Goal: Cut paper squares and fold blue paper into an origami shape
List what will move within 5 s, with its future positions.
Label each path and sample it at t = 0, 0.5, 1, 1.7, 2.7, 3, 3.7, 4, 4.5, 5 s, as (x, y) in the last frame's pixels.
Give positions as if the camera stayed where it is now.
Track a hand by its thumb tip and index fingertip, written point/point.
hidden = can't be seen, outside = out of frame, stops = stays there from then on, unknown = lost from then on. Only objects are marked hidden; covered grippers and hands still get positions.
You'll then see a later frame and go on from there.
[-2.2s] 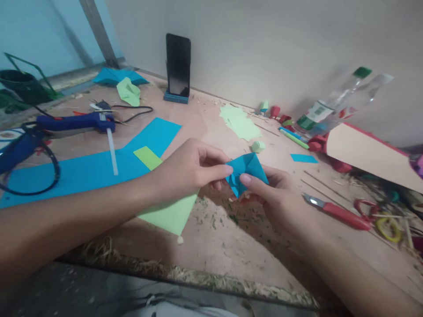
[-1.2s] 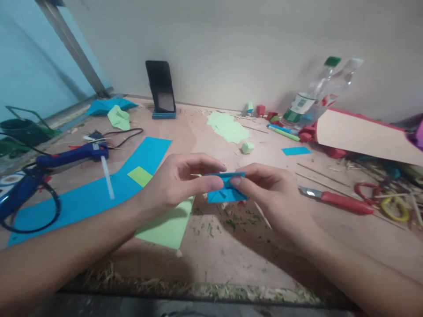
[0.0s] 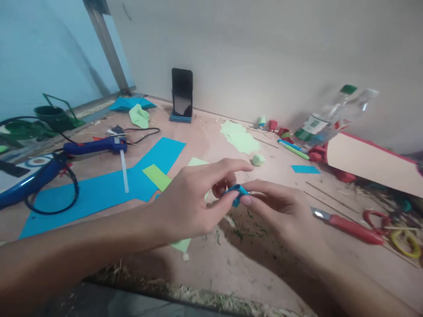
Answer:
folded blue origami paper: (237, 193) (245, 191) (245, 197) (245, 196) (243, 205) (238, 200) (233, 195) (232, 194) (232, 192) (239, 194)
left hand: (234, 193)/(253, 172) (244, 191)/(247, 188) (242, 193)/(248, 194) (247, 200)/(250, 200) (241, 198)/(242, 202) (241, 189)/(241, 194) (240, 181)/(236, 185) (240, 180)/(236, 186) (239, 177)/(232, 183) (240, 190)/(238, 193)
right hand: (239, 199)/(235, 191) (248, 198)/(249, 191) (245, 204)/(248, 194) (244, 202)/(249, 195) (249, 198)/(250, 199) (238, 204)/(240, 204) (231, 203)/(240, 223) (225, 208)/(235, 222) (231, 201)/(238, 224) (234, 203)/(235, 177)

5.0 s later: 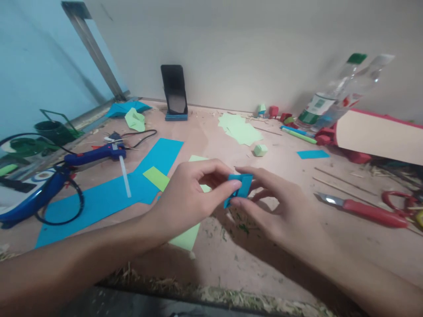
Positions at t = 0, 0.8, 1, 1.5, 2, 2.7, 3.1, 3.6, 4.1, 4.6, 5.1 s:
folded blue origami paper: (240, 188) (243, 187) (244, 187) (243, 186) (242, 182) (240, 182) (239, 183) (240, 190) (241, 188) (247, 182) (247, 181)
left hand: (240, 183)/(238, 187) (240, 176)/(234, 181) (237, 174)/(235, 179) (236, 178)/(237, 183) (254, 202)/(238, 182) (232, 181)/(230, 191) (237, 181)/(233, 192) (239, 180)/(222, 194) (239, 178)/(229, 191) (220, 183)/(240, 177) (239, 191)/(241, 192)
right hand: (235, 198)/(234, 170) (253, 186)/(247, 192) (253, 184)/(249, 193) (244, 185)/(242, 190) (246, 183)/(248, 203) (240, 184)/(242, 198) (241, 185)/(249, 204) (242, 183)/(255, 206) (242, 182)/(249, 200) (246, 176)/(251, 190) (245, 177)/(246, 192)

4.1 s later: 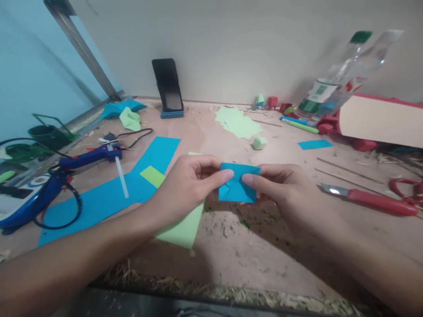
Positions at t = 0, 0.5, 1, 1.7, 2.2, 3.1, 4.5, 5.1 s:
folded blue origami paper: (239, 182) (245, 176) (245, 175) (243, 172) (247, 181) (241, 179) (246, 181) (262, 196)
left hand: (236, 172)/(226, 187) (217, 179)/(237, 171) (237, 186)/(239, 187) (240, 182)/(224, 162) (245, 191)/(246, 165) (232, 171)/(234, 173) (235, 179)/(239, 175) (244, 201)/(247, 205)
right hand: (240, 177)/(248, 194) (244, 170)/(250, 184) (243, 171)/(245, 186) (241, 179)/(241, 189) (243, 184)/(241, 198) (238, 186)/(234, 175) (248, 173)/(248, 176) (245, 197)/(249, 203)

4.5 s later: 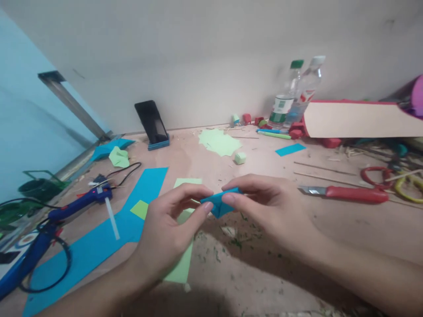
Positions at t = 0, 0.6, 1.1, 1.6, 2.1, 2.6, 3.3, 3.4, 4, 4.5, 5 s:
folded blue origami paper: (220, 203) (236, 213) (230, 215) (229, 215) (227, 214) (225, 219) (225, 210) (222, 210) (222, 201) (227, 194) (223, 198)
left hand: (212, 202)/(215, 198) (224, 221)/(227, 225) (224, 218)/(221, 236) (223, 224)/(226, 238) (226, 225)/(230, 234) (220, 218)/(222, 224) (214, 205)/(213, 211) (214, 202)/(213, 207) (214, 200)/(211, 207) (224, 214)/(223, 227) (219, 204)/(208, 206)
right hand: (219, 196)/(220, 198) (218, 218)/(221, 224) (221, 221)/(217, 230) (221, 215)/(217, 228) (218, 214)/(218, 227) (222, 216)/(217, 228) (214, 221)/(217, 230) (213, 219)/(218, 231) (212, 214)/(219, 222) (216, 204)/(222, 214) (215, 207)/(222, 220)

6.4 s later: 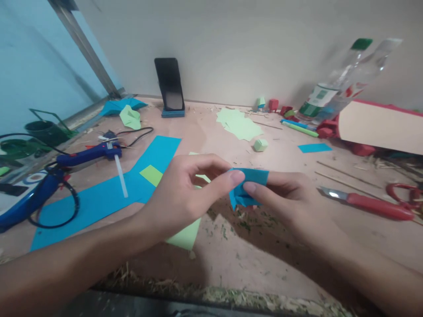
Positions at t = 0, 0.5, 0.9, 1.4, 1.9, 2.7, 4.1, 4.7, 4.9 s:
folded blue origami paper: (247, 185) (245, 181) (245, 168) (241, 173) (241, 170) (244, 172) (239, 184) stops
left hand: (243, 173)/(241, 186) (236, 170)/(235, 180) (234, 160)/(231, 170) (241, 173)/(237, 184) (243, 178)/(238, 180) (236, 174)/(232, 177) (239, 178)/(234, 182) (229, 172)/(236, 176) (230, 175)/(236, 181)
right hand: (242, 185)/(241, 202) (250, 176)/(247, 199) (238, 188)/(237, 174) (244, 180)/(249, 190) (245, 175)/(244, 180) (248, 178)/(247, 178) (243, 178)/(243, 185) (243, 178)/(246, 181) (240, 181)/(244, 185)

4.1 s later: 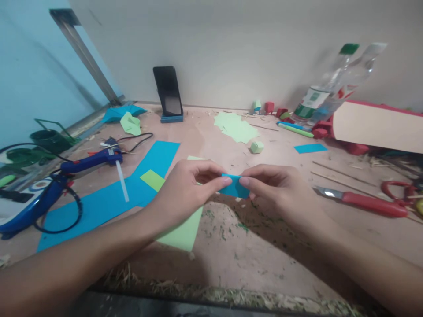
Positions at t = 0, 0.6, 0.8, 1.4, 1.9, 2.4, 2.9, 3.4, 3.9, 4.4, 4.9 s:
folded blue origami paper: (235, 186) (234, 185) (233, 188) (234, 195) (232, 197) (226, 175) (240, 177) (235, 179) (237, 185) (235, 180) (235, 179)
left hand: (235, 179)/(230, 184) (225, 175)/(231, 178) (226, 177)/(232, 183) (233, 179)/(235, 187) (232, 181)/(233, 190) (217, 161)/(218, 168) (239, 195)/(231, 182) (244, 197)/(236, 207) (247, 204)/(238, 213) (242, 203)/(230, 213) (233, 179)/(227, 188)
right hand: (238, 180)/(239, 186) (238, 180)/(241, 182) (235, 182)/(239, 186) (229, 190)/(236, 194) (233, 188)/(231, 195) (242, 177)/(239, 185) (244, 174)/(248, 187) (242, 180)/(252, 192) (245, 177)/(250, 191) (241, 176)/(241, 181) (236, 182)/(239, 186)

